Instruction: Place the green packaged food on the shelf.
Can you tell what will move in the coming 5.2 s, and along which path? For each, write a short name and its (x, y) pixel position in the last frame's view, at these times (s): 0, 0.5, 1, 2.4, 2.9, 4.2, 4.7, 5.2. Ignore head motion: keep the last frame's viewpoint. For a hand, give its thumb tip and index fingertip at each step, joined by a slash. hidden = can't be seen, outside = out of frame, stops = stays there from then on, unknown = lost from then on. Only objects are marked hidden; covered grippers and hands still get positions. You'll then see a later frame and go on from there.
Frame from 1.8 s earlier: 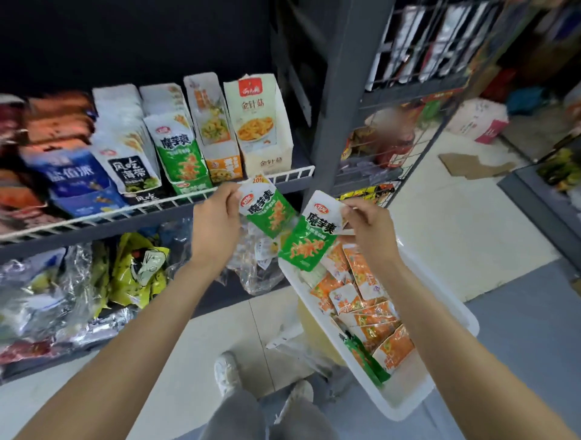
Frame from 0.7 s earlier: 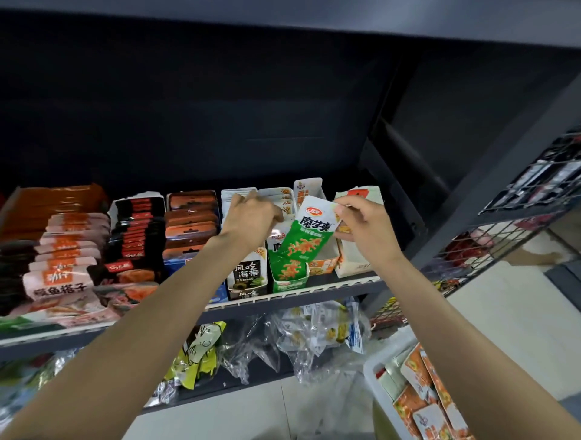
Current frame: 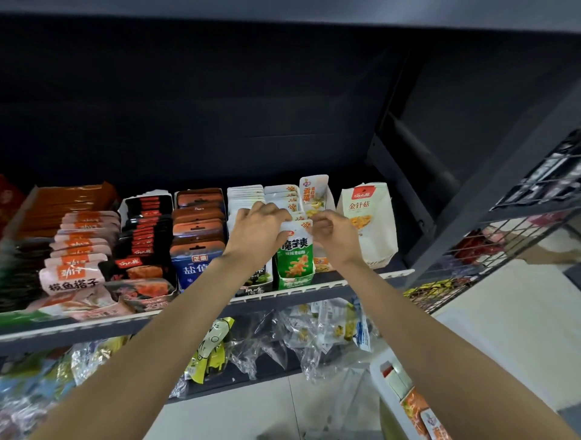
green snack packet: (295, 251) (285, 243) (285, 243) (285, 243) hidden hidden hidden hidden
green snack packet: outside outside outside (404, 312) (304, 255) hidden hidden hidden
green snack packet: outside outside outside (432, 326) (352, 257) (298, 252) (296, 260) (293, 260)
left hand: (288, 225)/(291, 208) (417, 343)/(423, 333) outside/(441, 438) (366, 272)/(359, 266) (294, 215)/(294, 210) (288, 233)/(294, 218) (285, 231)/(289, 220) (346, 272)/(348, 264)
right hand: (311, 228)/(309, 219) (446, 352)/(436, 346) outside (448, 306)/(443, 312) (372, 237)/(365, 236) (316, 227)/(308, 218) (312, 244)/(309, 238) (369, 280)/(370, 273)

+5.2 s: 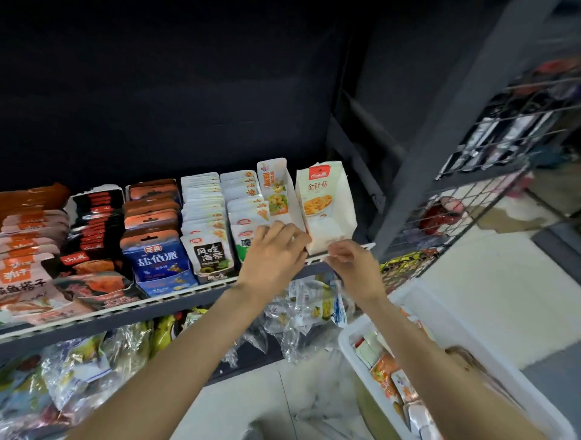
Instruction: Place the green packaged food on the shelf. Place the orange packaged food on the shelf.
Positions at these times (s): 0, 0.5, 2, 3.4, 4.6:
orange and white snack packet: hidden (392, 372) (359, 265) (265, 184) hidden
orange and white snack packet: hidden (425, 344) (396, 273) (285, 197) (276, 202)
left hand: (299, 248)/(302, 241) (406, 358)/(401, 332) (347, 224)/(344, 221) (261, 170)/(271, 165) (405, 312)/(403, 304)
right hand: (326, 255)/(327, 248) (427, 369)/(432, 347) (405, 252)/(398, 254) (285, 175)/(277, 172) (426, 336)/(418, 322)

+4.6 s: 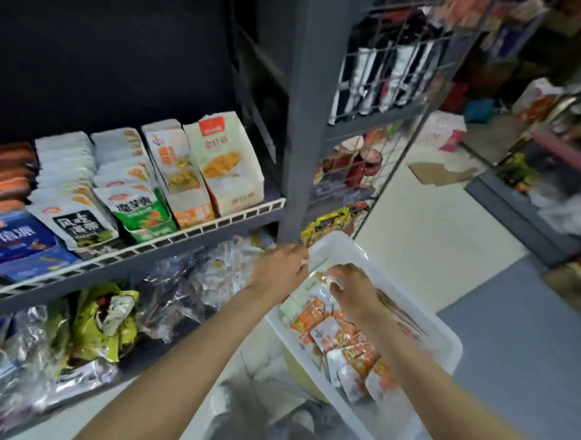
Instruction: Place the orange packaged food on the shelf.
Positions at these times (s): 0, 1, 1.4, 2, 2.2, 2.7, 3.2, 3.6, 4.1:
orange and white snack packet: hidden (302, 298) (297, 308) (301, 292) (291, 268) (164, 136) (166, 163) (164, 160) hidden
orange and white snack packet: hidden hidden hidden (348, 309) (329, 282) (242, 179) (214, 162) (193, 153) (187, 174)
left hand: (305, 261)/(307, 254) (295, 295)/(300, 282) (284, 307)/(295, 286) (291, 271)/(291, 268) (274, 241)/(276, 239) (137, 102)/(141, 102) (152, 131)/(165, 132) (153, 146)/(146, 114) (149, 139)/(151, 126)
right hand: (333, 282)/(328, 270) (339, 343)/(342, 319) (340, 372)/(341, 315) (355, 305)/(368, 322) (340, 273)/(352, 283) (231, 135)/(230, 143) (187, 121)/(183, 128) (162, 111)/(154, 115) (156, 135)/(150, 135)

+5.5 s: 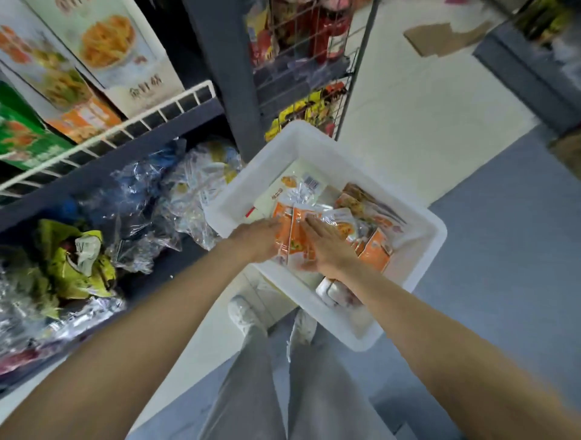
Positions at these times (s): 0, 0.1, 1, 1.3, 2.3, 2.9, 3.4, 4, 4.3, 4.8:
orange and white snack packet: (281, 231) (281, 231) (288, 202) (241, 176) (38, 61) (11, 35) hidden hidden hidden hidden
orange and white snack packet: (302, 236) (302, 236) (333, 210) (291, 184) outside (11, 35) (38, 61) stops
left hand: (277, 244)/(285, 220) (282, 247)/(284, 225) (283, 212)/(290, 211) (212, 150)/(225, 150) outside outside outside (256, 161)/(260, 151) (323, 214)/(329, 189) (344, 209)/(352, 192)
right hand: (303, 267)/(304, 214) (303, 270)/(304, 215) (344, 209)/(337, 211) (308, 163)/(297, 162) outside outside outside (307, 198)/(304, 176) (360, 227)/(371, 202) (380, 227)/(379, 211)

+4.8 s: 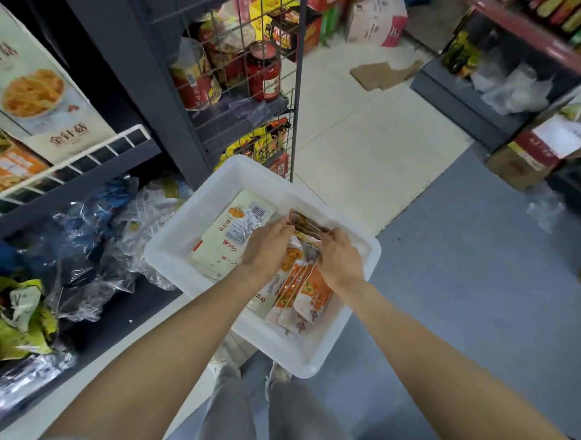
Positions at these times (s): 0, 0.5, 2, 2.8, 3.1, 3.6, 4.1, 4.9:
orange and white snack packet: (304, 238) (289, 239) outside outside outside hidden hidden hidden
orange and white snack packet: (310, 229) (307, 223) (49, 79) outside outside outside outside outside
left hand: (286, 235)/(293, 217) (259, 226)/(264, 217) outside outside outside outside outside (280, 246)/(293, 224)
right hand: (321, 249)/(320, 233) (331, 247)/(326, 232) outside/(6, 67) outside outside outside outside (321, 252)/(320, 234)

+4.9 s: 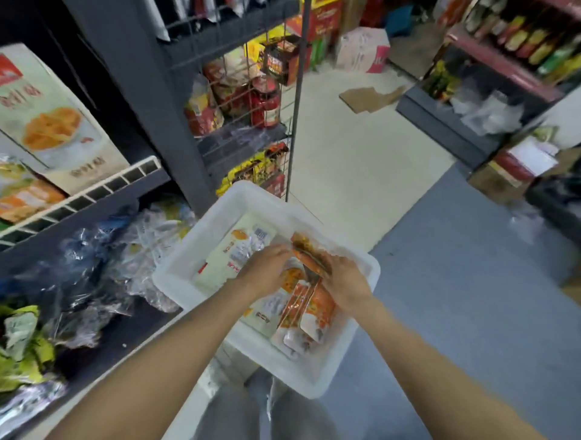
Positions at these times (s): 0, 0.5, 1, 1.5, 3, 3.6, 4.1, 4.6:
orange and white snack packet: (308, 259) (298, 258) (271, 248) (143, 177) outside outside hidden hidden
orange and white snack packet: (312, 249) (313, 250) (312, 261) (219, 193) outside outside outside outside
left hand: (284, 267)/(296, 246) (279, 255)/(289, 244) (250, 264)/(250, 260) (142, 205)/(131, 213) outside outside outside (236, 272)/(238, 256)
right hand: (324, 272)/(322, 255) (332, 273)/(327, 253) (325, 258)/(323, 258) (223, 167)/(218, 158) outside outside (6, 146)/(8, 135) (286, 282)/(288, 265)

